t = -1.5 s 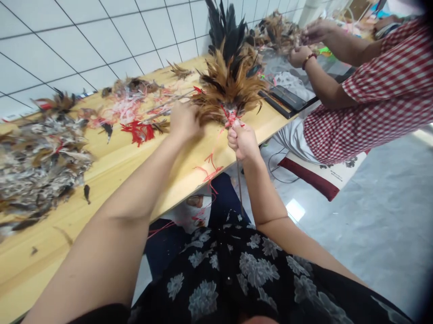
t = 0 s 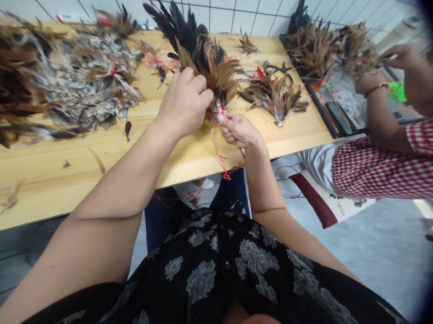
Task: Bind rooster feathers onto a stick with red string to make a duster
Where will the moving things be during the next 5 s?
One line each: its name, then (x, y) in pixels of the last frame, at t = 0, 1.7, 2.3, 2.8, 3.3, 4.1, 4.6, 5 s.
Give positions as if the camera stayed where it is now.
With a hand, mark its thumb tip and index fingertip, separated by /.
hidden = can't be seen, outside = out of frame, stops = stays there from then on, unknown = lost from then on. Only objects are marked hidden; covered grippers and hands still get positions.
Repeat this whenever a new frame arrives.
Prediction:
feather duster on a stick: (207, 76) (236, 64) (201, 124) (234, 88) (279, 38) (411, 35) (275, 44) (194, 31)
long red string: (220, 157) (215, 139) (196, 151) (191, 130) (185, 107) (160, 142) (222, 118) (162, 124)
left hand: (210, 103)/(205, 109) (210, 100)/(210, 105) (203, 87)/(203, 90) unknown
right hand: (207, 110)/(216, 122) (236, 99)/(234, 106) (234, 118)/(231, 124) unknown

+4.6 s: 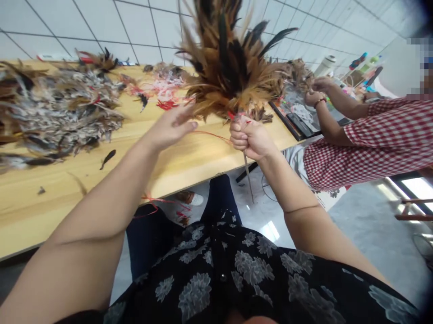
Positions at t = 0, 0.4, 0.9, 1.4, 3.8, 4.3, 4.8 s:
feather duster on a stick: (231, 76) (170, 69) (179, 74) (192, 138) (275, 89) (263, 73) (226, 77)
long red string: (203, 133) (135, 141) (134, 143) (137, 200) hidden hidden (116, 165)
left hand: (197, 125)/(202, 112) (197, 121)/(194, 131) (195, 121)/(193, 129) (180, 119)/(179, 122) unknown
right hand: (226, 116)/(238, 127) (186, 109)/(201, 120) (203, 109)/(204, 116) (222, 131)/(220, 135) (268, 102)/(267, 116) (251, 87)/(254, 99) (224, 92)/(233, 106)

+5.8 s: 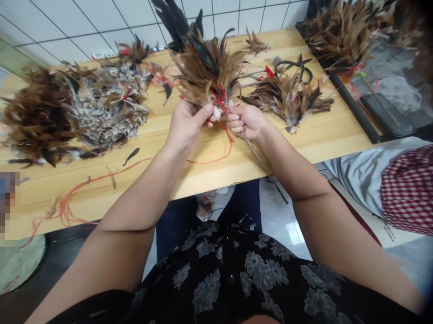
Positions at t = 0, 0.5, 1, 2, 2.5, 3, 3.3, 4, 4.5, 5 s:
feather duster on a stick: (210, 74) (202, 78) (194, 75) (215, 55) (215, 63) (201, 79) (202, 77) (202, 81) stops
long red string: (139, 163) (139, 163) (139, 163) (137, 160) (139, 160) (144, 160) stops
small brown feather tuft: (205, 97) (201, 103) (195, 99) hidden hidden hidden hidden (194, 104) stops
left hand: (220, 99)/(207, 105) (218, 104)/(205, 105) (212, 96)/(199, 102) (208, 99)/(203, 112) (211, 106)/(209, 112) (216, 112)/(209, 116) (213, 115)/(208, 116) (218, 115)/(210, 114) (215, 113)/(209, 116) (211, 113)/(208, 114)
right hand: (221, 103)/(229, 109) (211, 108)/(223, 115) (207, 108)/(211, 118) (217, 93)/(225, 105) (223, 103)/(227, 108) (211, 109)/(214, 120) (211, 110)/(211, 122) (211, 110)/(214, 122) (203, 106)/(212, 122) (205, 109)/(210, 121)

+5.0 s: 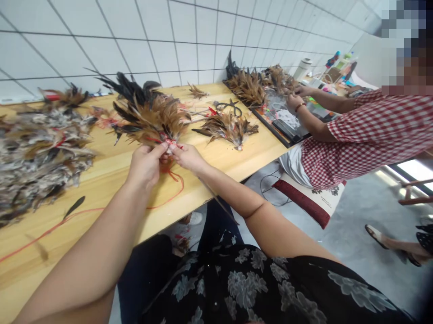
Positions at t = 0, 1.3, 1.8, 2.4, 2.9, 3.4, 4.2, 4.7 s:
feather duster on a stick: (156, 121) (178, 101) (199, 65) (200, 97) (136, 99) (130, 121) (127, 116) (126, 117)
small brown feather tuft: (153, 138) (154, 139) (147, 135) (156, 139) (114, 140) (118, 149) (109, 150) (110, 149)
left hand: (170, 145)/(168, 147) (172, 143)/(166, 145) (168, 140)/(161, 142) (175, 143)/(168, 143) (137, 145)/(134, 149) (140, 150)/(134, 157) (130, 146)/(125, 156) (125, 154)/(122, 158)
right hand: (164, 142)/(171, 152) (183, 123)/(187, 135) (210, 118)/(210, 125) (203, 129)/(198, 133) (159, 127)/(149, 130) (150, 140)/(140, 145) (150, 140)/(141, 146) (145, 142)/(135, 147)

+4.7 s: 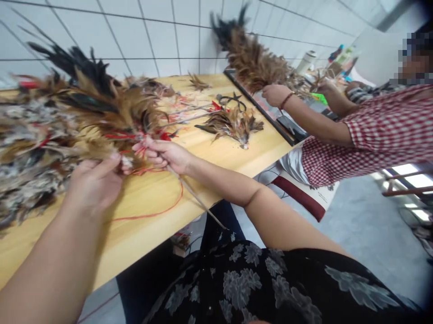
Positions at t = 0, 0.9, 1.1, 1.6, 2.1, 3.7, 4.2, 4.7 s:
feather duster on a stick: (122, 112) (133, 106) (134, 104) (138, 103) (146, 94) (150, 113) (144, 115) (136, 128)
small brown feather tuft: (107, 151) (102, 152) (100, 151) (100, 153) (102, 154) (112, 157) (95, 177) (95, 177)
left hand: (125, 157)/(120, 160) (132, 160)/(119, 162) (131, 158)/(119, 164) (133, 159)/(122, 161) (132, 154)/(124, 161) (137, 159)/(139, 160) (135, 164)/(133, 168) (153, 164)/(157, 162)
right hand: (144, 141)/(135, 147) (153, 133)/(144, 140) (155, 131)/(146, 139) (159, 129)/(148, 137) (165, 124)/(154, 130) (158, 125)/(156, 134) (150, 129)/(155, 140) (143, 158)/(145, 162)

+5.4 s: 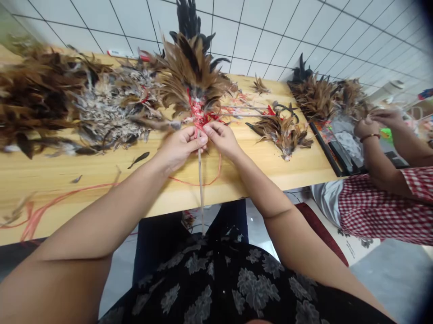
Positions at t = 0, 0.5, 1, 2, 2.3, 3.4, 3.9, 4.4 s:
feather duster on a stick: (194, 83) (194, 90) (208, 93) (205, 95) (202, 96) (251, 88) (278, 93) (294, 91)
long red string: (206, 184) (212, 182) (206, 190) (207, 195) (210, 194) (207, 186) (202, 171) (208, 169)
left hand: (215, 141)/(203, 141) (216, 142)/(206, 140) (223, 153)/(211, 149) (215, 139)/(208, 145) (213, 126)/(206, 142) (197, 132)/(200, 133) (183, 119)/(179, 122) (197, 141)/(194, 139)
right hand: (196, 124)/(203, 133) (213, 110)/(216, 120) (202, 115)/(206, 129) (195, 117)/(199, 127) (194, 118)/(195, 127) (229, 99)/(234, 113) (260, 90)/(258, 111) (274, 92)/(269, 106)

